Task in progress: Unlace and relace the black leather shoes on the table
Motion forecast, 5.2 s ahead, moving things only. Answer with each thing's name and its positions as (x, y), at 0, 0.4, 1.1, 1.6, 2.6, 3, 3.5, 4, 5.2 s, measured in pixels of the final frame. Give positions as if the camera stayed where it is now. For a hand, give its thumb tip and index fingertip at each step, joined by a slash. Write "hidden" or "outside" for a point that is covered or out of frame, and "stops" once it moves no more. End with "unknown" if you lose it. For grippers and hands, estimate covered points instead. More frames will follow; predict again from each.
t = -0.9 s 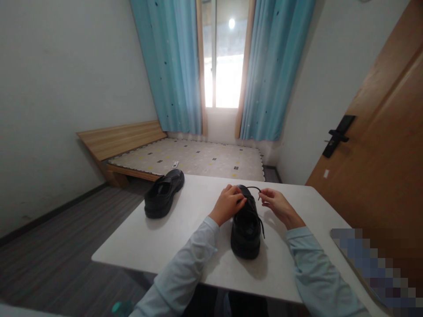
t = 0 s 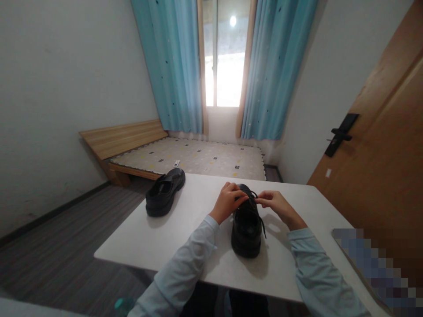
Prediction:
black shoelace: (252, 199) (252, 200) (253, 201) (253, 201) (249, 196) (248, 196) (239, 191) (236, 191) (236, 195)
left hand: (247, 198)/(247, 197) (248, 199)/(247, 198) (247, 201)/(247, 201) (248, 200)/(248, 199) (232, 181)/(230, 183) (224, 176)/(223, 178) (208, 170)/(207, 173) (196, 168)/(195, 172) (211, 171)/(210, 172)
right hand: (254, 200)/(256, 201) (254, 199)/(257, 202) (254, 200)/(257, 203) (253, 200)/(255, 200) (270, 185)/(267, 194) (268, 188)/(267, 190) (253, 196)/(256, 196) (253, 196)/(255, 198) (250, 198)/(248, 198)

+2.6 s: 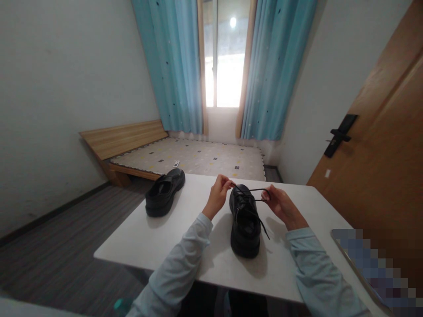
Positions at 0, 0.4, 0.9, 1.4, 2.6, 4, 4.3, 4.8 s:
black shoelace: (248, 196) (247, 196) (239, 191) (235, 191) (235, 195) (241, 201) stops
left hand: (231, 181)/(230, 183) (223, 176)/(222, 179) (208, 170)/(206, 173) (196, 169)/(195, 172) (210, 172)/(210, 172) (235, 200)/(239, 200) stops
right hand: (269, 185)/(267, 195) (267, 189)/(266, 191) (253, 196)/(256, 196) (252, 197)/(255, 198) (249, 198)/(248, 199) (248, 200)/(240, 200) (247, 201)/(239, 200) (244, 198)/(240, 202)

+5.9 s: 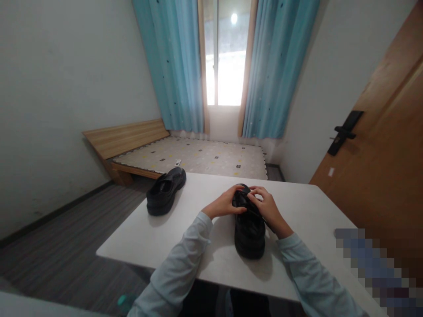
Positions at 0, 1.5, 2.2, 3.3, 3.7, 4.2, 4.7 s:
left hand: (245, 212)/(246, 189) (241, 208)/(242, 192) (243, 209)/(245, 191) (248, 206)/(248, 202) (249, 205)/(247, 203) (233, 182)/(233, 184) (239, 196)/(237, 198)
right hand: (248, 194)/(249, 198) (276, 180)/(278, 183) (251, 199)/(254, 201) (246, 197)/(249, 200) (242, 207)/(245, 198) (246, 207)/(245, 192) (247, 208)/(248, 189)

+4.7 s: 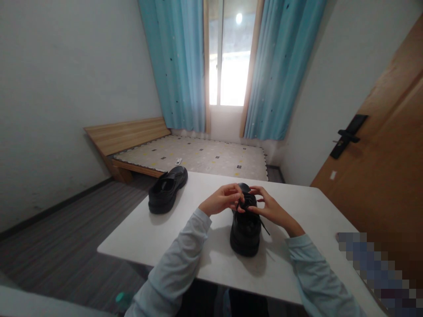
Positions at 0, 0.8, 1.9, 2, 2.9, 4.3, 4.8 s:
right hand: (248, 208)/(250, 189) (249, 193)/(252, 195) (250, 191)/(251, 197) (252, 189)/(253, 198) (253, 192)/(257, 200) (254, 193)/(256, 196) (251, 193)/(253, 194)

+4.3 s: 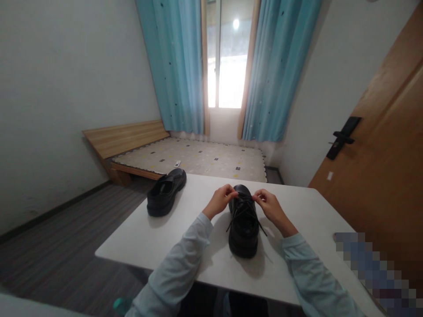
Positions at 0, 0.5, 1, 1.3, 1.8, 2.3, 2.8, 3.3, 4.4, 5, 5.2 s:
left hand: (239, 193)/(234, 196) (242, 199)/(240, 196) (242, 197)/(238, 199) (236, 193)/(234, 197) (232, 193)/(230, 195) (232, 195)/(228, 197) (232, 197)/(230, 201) (247, 202)/(242, 199) (245, 202)/(240, 200) stops
right hand: (252, 195)/(254, 198) (249, 195)/(250, 196) (245, 197)/(251, 203) (248, 195)/(253, 204) (250, 197)/(258, 203) (250, 200)/(261, 207) (253, 203)/(259, 206) (245, 199)/(248, 201) (250, 197)/(252, 202) (244, 198)/(251, 204) (245, 199)/(253, 205)

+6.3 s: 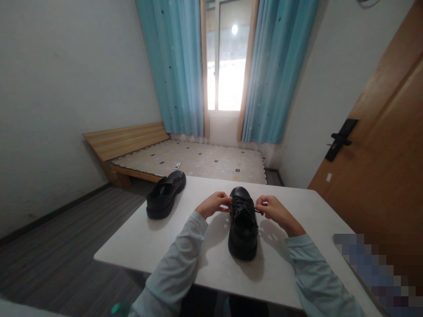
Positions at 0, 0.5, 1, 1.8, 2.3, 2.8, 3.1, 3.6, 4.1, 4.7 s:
left hand: (236, 198)/(229, 202) (233, 201)/(226, 204) (235, 199)/(228, 200) (243, 217)/(229, 214) (243, 206)/(237, 209) (243, 195)/(242, 201) (247, 206)/(247, 209) (247, 213)/(246, 210) (244, 211)/(244, 208) (242, 203)/(243, 199)
right hand: (256, 208)/(260, 209) (257, 211)/(259, 212) (253, 204)/(258, 207) (246, 219)/(256, 219) (251, 206)/(256, 210) (255, 201)/(258, 205) (251, 198)/(250, 201) (252, 195)/(252, 199) (255, 193)/(254, 198) (249, 197)/(251, 201)

